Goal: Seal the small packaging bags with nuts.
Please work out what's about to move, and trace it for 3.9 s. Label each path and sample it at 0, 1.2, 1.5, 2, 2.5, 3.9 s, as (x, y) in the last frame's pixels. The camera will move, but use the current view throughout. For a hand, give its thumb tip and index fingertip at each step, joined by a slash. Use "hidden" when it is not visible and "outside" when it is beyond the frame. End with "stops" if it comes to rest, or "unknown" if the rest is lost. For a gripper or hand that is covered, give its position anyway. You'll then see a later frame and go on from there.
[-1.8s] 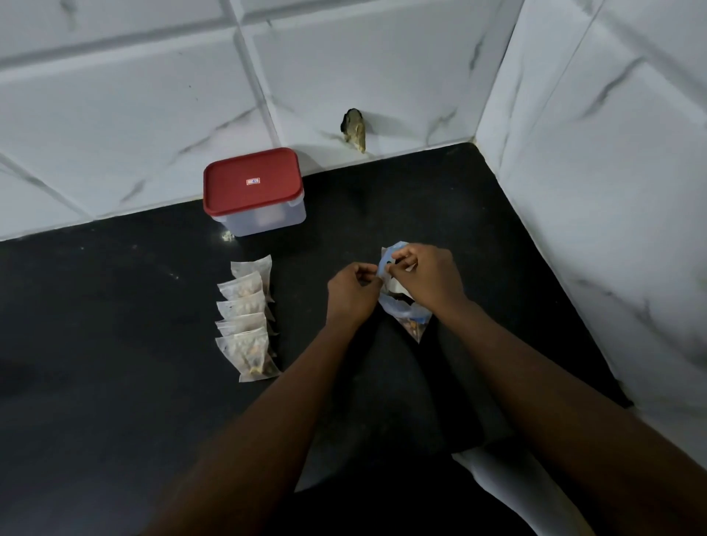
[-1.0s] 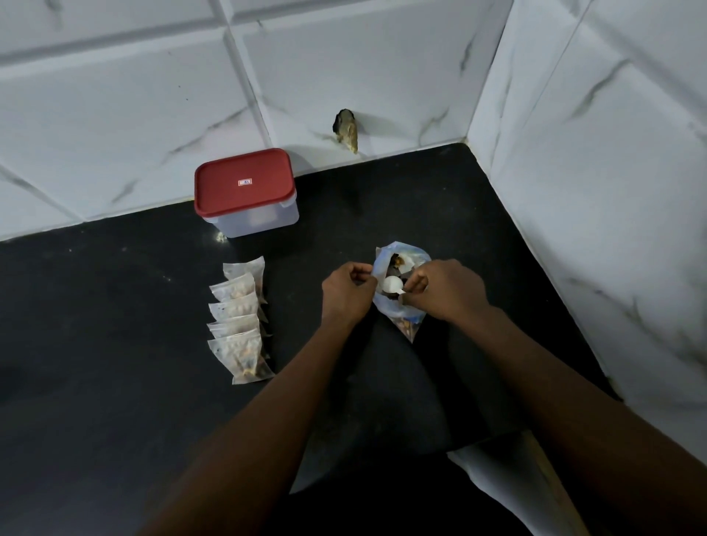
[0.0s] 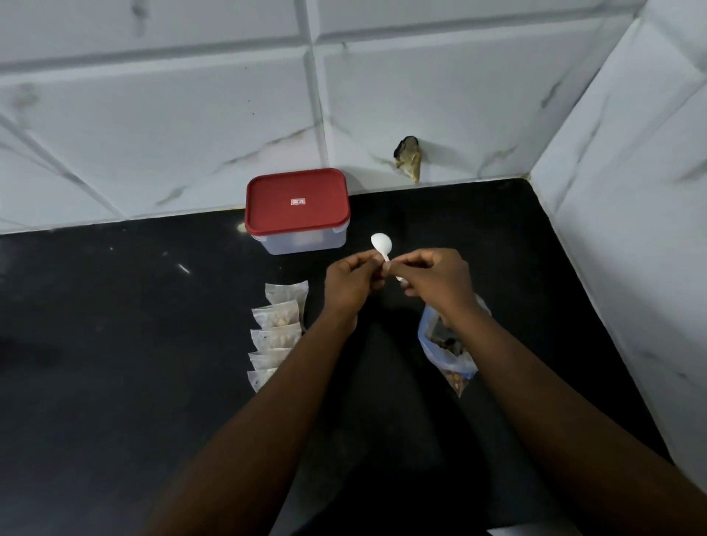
clear blue-zip bag of nuts: (451, 347) (451, 347) (451, 347) (451, 347) (456, 340) (429, 353)
small white plastic scoop: (384, 251) (377, 212) stops
left hand: (378, 261)/(384, 258) (374, 237)/(372, 224) (380, 240)/(379, 225) (419, 301)/(426, 299) (423, 335)/(435, 336) (386, 326)/(387, 324)
right hand: (390, 266)/(393, 264) (378, 225)/(379, 222) (393, 225)/(393, 219) (466, 288)/(464, 278) (481, 325)/(483, 321) (471, 334)/(470, 326)

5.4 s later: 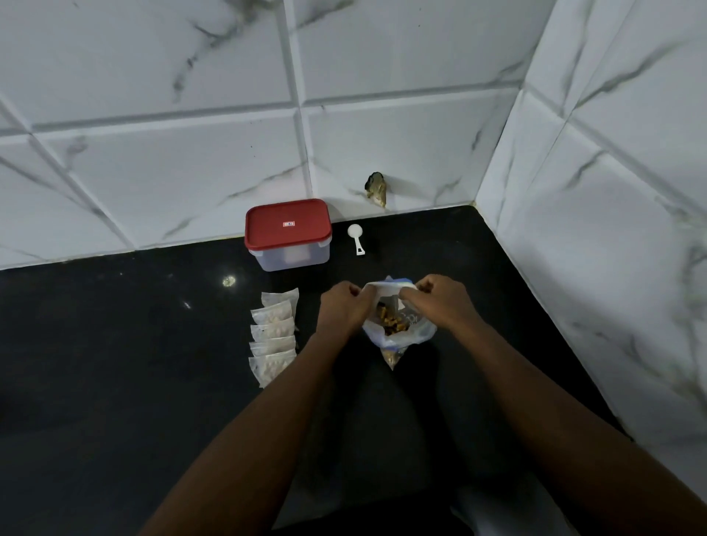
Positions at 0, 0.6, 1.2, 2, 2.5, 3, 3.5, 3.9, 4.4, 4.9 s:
clear blue-zip bag of nuts: (393, 323) (390, 323) (388, 316) (385, 305) (377, 305) (379, 305) (371, 282) (382, 302) (370, 308) (372, 301)
left hand: (371, 285)/(366, 295) (363, 311)/(365, 305) (352, 298)/(344, 300) (357, 295)/(356, 291) (348, 288)/(346, 284) (341, 311)/(339, 301) (320, 276)/(324, 260) (393, 289)/(389, 264) (395, 285)/(384, 280) (391, 265)/(384, 265)
right hand: (405, 290)/(412, 295) (421, 311)/(414, 306) (417, 289)/(426, 286) (405, 283)/(434, 299) (404, 272)/(412, 274) (409, 264)/(416, 270) (412, 246)/(418, 255) (394, 268)/(399, 275) (390, 314)/(390, 292) (405, 318)/(408, 305)

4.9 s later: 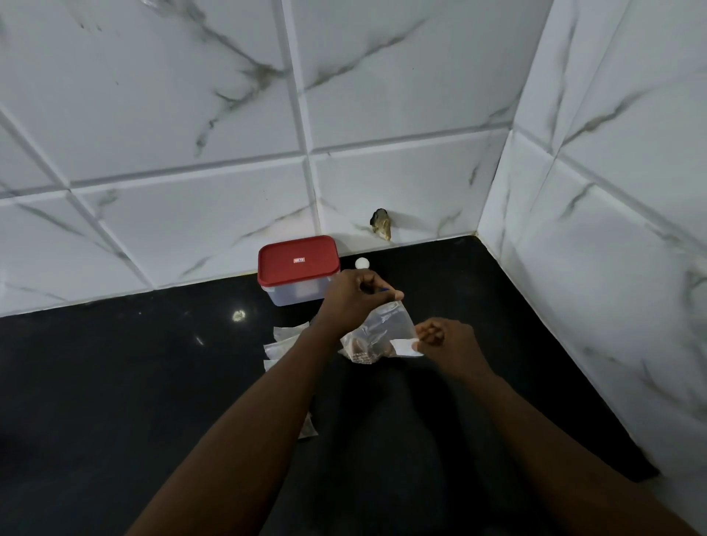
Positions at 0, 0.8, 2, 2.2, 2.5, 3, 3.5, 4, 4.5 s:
clear blue-zip bag of nuts: (381, 333) (389, 339) (383, 348) (386, 347) (388, 344) (393, 345) (394, 334) (393, 320) (392, 326)
left hand: (398, 298)/(391, 297) (408, 301)/(401, 297) (349, 330)/(354, 326) (354, 339)/(355, 332) (346, 352)/(351, 347) (354, 345)/(355, 333) (344, 310)/(346, 312) (348, 309)/(348, 299) (352, 328)/(356, 320)
right hand: (415, 349)/(416, 335) (396, 306)/(395, 294) (351, 321)/(357, 312) (351, 312)/(352, 311) (352, 308)/(356, 305) (364, 324)/(361, 298) (424, 322)/(425, 314) (418, 293)/(420, 289) (428, 326)/(428, 317)

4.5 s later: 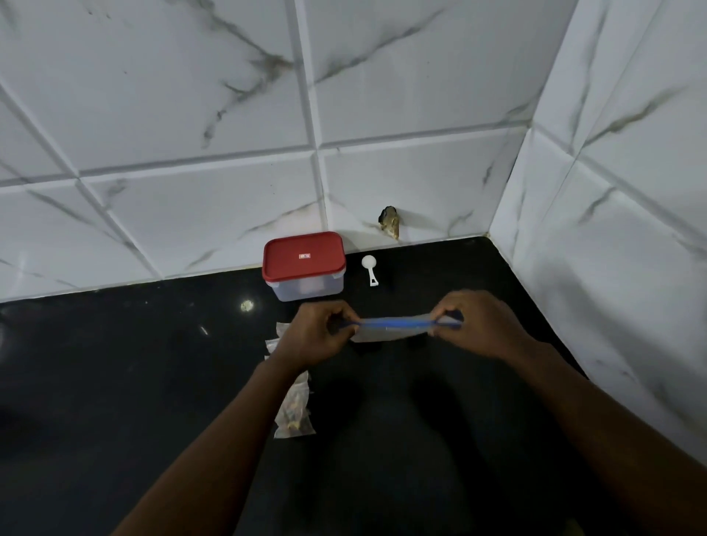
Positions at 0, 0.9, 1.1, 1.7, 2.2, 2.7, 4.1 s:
clear blue-zip bag of nuts: (395, 328) (399, 375) (399, 377) (399, 373) (399, 371) (398, 368) (398, 366)
left hand: (354, 329)/(359, 321) (354, 406)/(363, 396) (366, 411)/(368, 403) (370, 414)/(377, 399) (371, 403)/(375, 385) (373, 384)/(369, 383) (380, 393)/(375, 367)
right hand: (433, 330)/(433, 321) (439, 405)/(438, 400) (437, 407)/(443, 398) (439, 406)/(432, 402) (433, 386)/(430, 387) (427, 382)/(431, 384) (422, 386)/(419, 369)

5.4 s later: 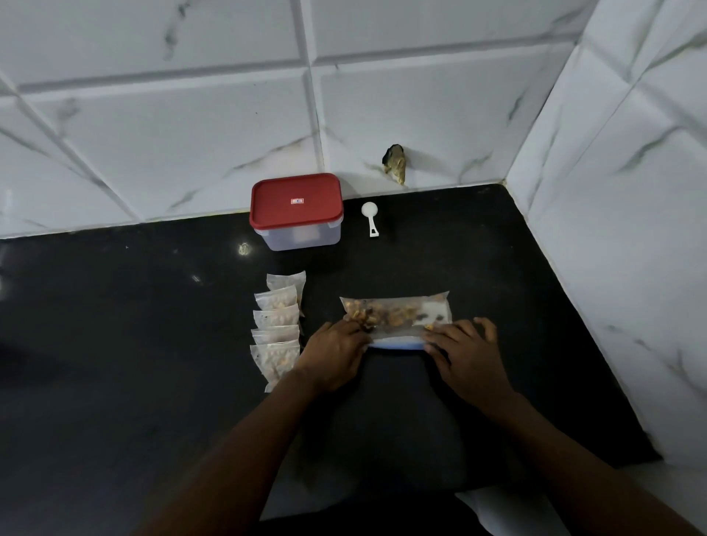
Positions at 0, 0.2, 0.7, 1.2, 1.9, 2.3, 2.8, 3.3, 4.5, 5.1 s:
clear blue-zip bag of nuts: (397, 320) (395, 320) (395, 319) (396, 316) (399, 331) (398, 332) (397, 329) (425, 323) (455, 331) (461, 303)
left hand: (365, 344)/(370, 337) (356, 335)/(362, 324) (365, 336)/(371, 324) (366, 332)/(372, 321) (371, 326)/(374, 316) (377, 334)/(380, 317) (368, 330)/(380, 317) (396, 284)/(404, 291) (462, 288)/(458, 274) (445, 290)/(438, 269)
right hand: (432, 345)/(427, 337) (438, 334)/(433, 331) (428, 327)/(429, 327) (431, 335)/(429, 324) (434, 328)/(431, 323) (423, 335)/(416, 328) (414, 349)/(418, 327) (435, 325)/(438, 332) (489, 348)/(489, 315) (456, 327)/(457, 295)

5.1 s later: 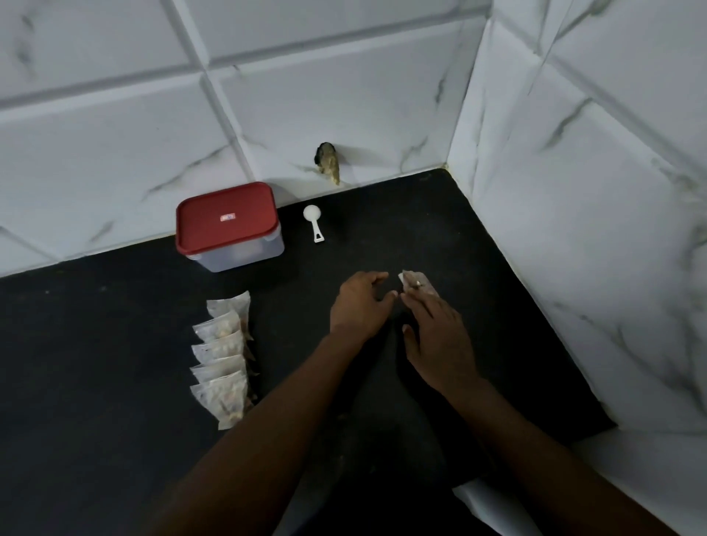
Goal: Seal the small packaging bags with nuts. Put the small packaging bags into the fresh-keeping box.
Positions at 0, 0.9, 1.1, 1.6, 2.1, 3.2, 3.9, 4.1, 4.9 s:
clear blue-zip bag of nuts: (423, 291) (450, 291) stops
clear plastic box with red lid: (229, 227) (231, 224) (235, 225) (248, 218) (320, 281) (340, 333) stops
left hand: (392, 292)/(384, 270) (190, 240)/(179, 243) (182, 234)/(173, 234) (190, 242)/(191, 230) (261, 311)/(259, 290) (331, 388)/(278, 318) (322, 372)/(290, 334) unknown
right hand: (408, 327)/(406, 295) (261, 228)/(279, 211) (261, 214)/(279, 205) (278, 207)/(283, 202) (360, 277)/(365, 264) (303, 390)/(299, 325) (282, 393)/(270, 339) (276, 371)/(275, 348) (386, 375)/(376, 289)

